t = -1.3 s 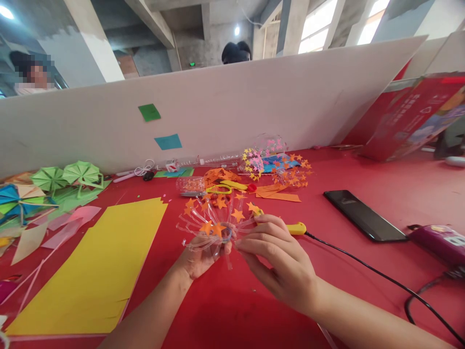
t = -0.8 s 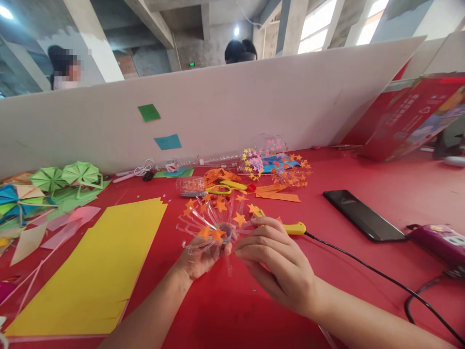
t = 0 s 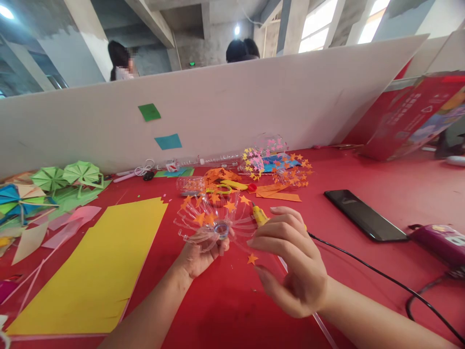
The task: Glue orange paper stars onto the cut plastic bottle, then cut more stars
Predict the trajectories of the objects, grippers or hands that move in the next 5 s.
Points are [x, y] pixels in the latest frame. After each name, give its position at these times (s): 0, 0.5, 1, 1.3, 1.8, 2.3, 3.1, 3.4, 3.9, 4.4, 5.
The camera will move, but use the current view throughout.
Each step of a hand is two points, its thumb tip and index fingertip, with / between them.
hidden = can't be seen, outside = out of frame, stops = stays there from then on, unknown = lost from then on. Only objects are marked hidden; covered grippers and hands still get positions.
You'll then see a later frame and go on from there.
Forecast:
right hand: [261, 259]/[249, 251] [250, 256]/[235, 256] [263, 251]/[246, 260] [252, 247]/[241, 240] [254, 232]/[248, 228] [250, 251]/[239, 258] [248, 245]/[242, 246] [251, 252]/[239, 257] [249, 251]/[238, 252] [249, 241]/[242, 235] [240, 239]/[237, 244]

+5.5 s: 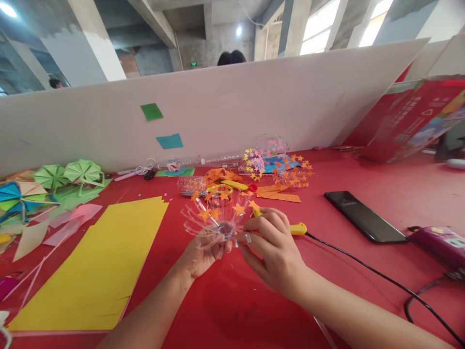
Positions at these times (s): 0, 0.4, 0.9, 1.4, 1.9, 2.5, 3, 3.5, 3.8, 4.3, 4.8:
left hand: [225, 235]/[228, 227] [222, 235]/[227, 226] [220, 230]/[225, 218] [223, 232]/[227, 223] [225, 235]/[230, 225] [223, 233]/[228, 224] [229, 239]/[233, 230] [224, 235]/[229, 226] [224, 235]/[230, 226] [216, 229]/[223, 224] [225, 235]/[229, 225]
right hand: [242, 238]/[237, 245] [247, 244]/[237, 242] [247, 254]/[233, 251] [246, 246]/[237, 245] [248, 260]/[233, 266] [240, 246]/[235, 248] [245, 241]/[244, 254] [242, 245]/[237, 245] [243, 248]/[239, 249] [242, 249]/[234, 255] [250, 244]/[239, 249]

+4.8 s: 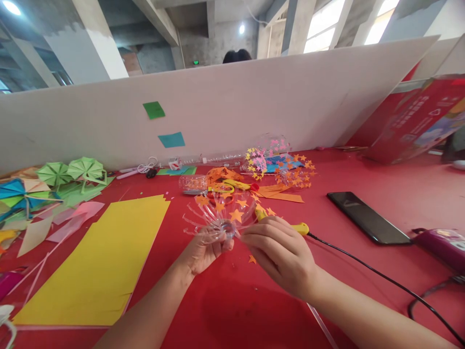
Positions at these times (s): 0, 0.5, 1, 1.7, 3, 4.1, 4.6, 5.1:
left hand: [227, 234]/[230, 225] [226, 236]/[229, 226] [225, 235]/[228, 224] [225, 235]/[230, 228] [216, 228]/[222, 225] [220, 235]/[224, 228] [219, 236]/[226, 227] [215, 234]/[225, 225]
right hand: [252, 243]/[241, 248] [249, 243]/[240, 245] [251, 244]/[244, 241] [252, 256]/[240, 256] [248, 255]/[232, 260] [250, 250]/[240, 246] [253, 254]/[239, 253] [265, 259]/[252, 256]

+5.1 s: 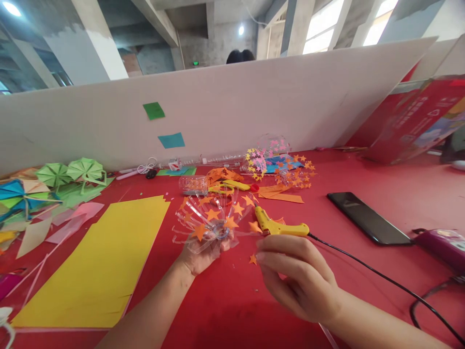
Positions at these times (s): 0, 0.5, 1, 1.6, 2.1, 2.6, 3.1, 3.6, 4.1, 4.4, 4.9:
left hand: [215, 235]/[225, 226] [210, 229]/[221, 222] [209, 225]/[214, 224] [214, 231]/[222, 228] [214, 232]/[218, 230] [214, 234]/[218, 226] [211, 230]/[216, 233] [208, 233]/[211, 229] [212, 227]/[209, 223] [216, 226]/[209, 226] [217, 224]/[215, 212]
right hand: [266, 260]/[253, 258] [273, 237]/[258, 231] [247, 236]/[243, 242] [251, 238]/[241, 241] [252, 243]/[241, 241] [251, 252]/[241, 256] [268, 249]/[257, 247] [256, 225]/[253, 214] [247, 220]/[247, 213] [250, 205]/[244, 207] [241, 198]/[234, 206]

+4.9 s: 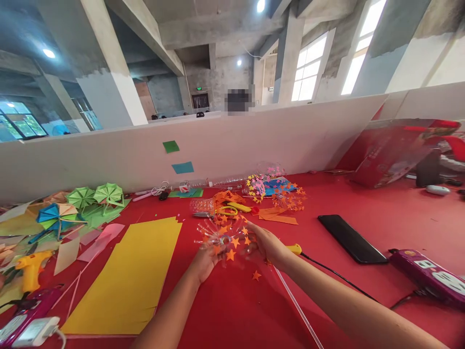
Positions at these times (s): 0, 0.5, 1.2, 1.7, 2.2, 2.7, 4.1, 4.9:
yellow hot glue gun: [292, 249] [292, 249] [292, 249] [292, 249] [292, 249] [292, 249] [286, 247] [277, 271]
left hand: [226, 245]/[224, 233] [210, 261]/[207, 236] [191, 253]/[184, 244] [253, 280]/[247, 290] [260, 279]/[258, 283] [257, 278]/[256, 288] [262, 270]/[261, 282] [261, 273]/[261, 281]
right hand: [245, 222]/[240, 229] [231, 231]/[228, 230] [250, 234]/[249, 233] [257, 280]/[260, 288] [265, 266]/[263, 276] [264, 274]/[264, 282] [271, 252]/[274, 250] [265, 275]/[270, 272]

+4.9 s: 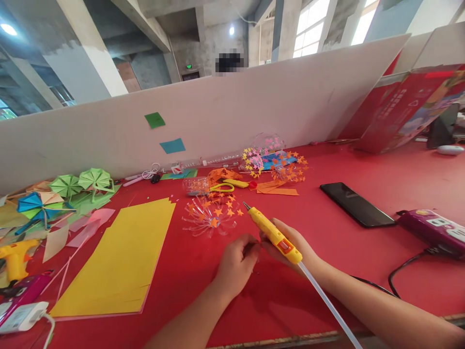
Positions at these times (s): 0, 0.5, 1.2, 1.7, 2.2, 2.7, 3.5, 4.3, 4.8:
yellow hot glue gun: [275, 236] [273, 204] [275, 227] [274, 249] [275, 232] [280, 240] [278, 240] [284, 243] [266, 205]
orange paper star: [259, 243] [223, 225] [249, 238] [254, 245] [254, 245] [228, 227] [230, 229] [230, 226] [209, 219]
left hand: [258, 244]/[259, 252] [221, 227]/[224, 231] [245, 242]/[250, 244] [252, 242]/[254, 261] [250, 245]/[251, 260] [226, 229]/[229, 241] [227, 229]/[232, 240] [229, 228]/[235, 238] [206, 220]/[212, 230]
right hand: [263, 245]/[268, 242] [264, 215]/[262, 226] [259, 238]/[262, 238] [261, 249]/[262, 250] [258, 240]/[263, 241] [267, 252]/[272, 256] [262, 250]/[260, 252] [264, 248]/[273, 253] [280, 222]/[272, 214]

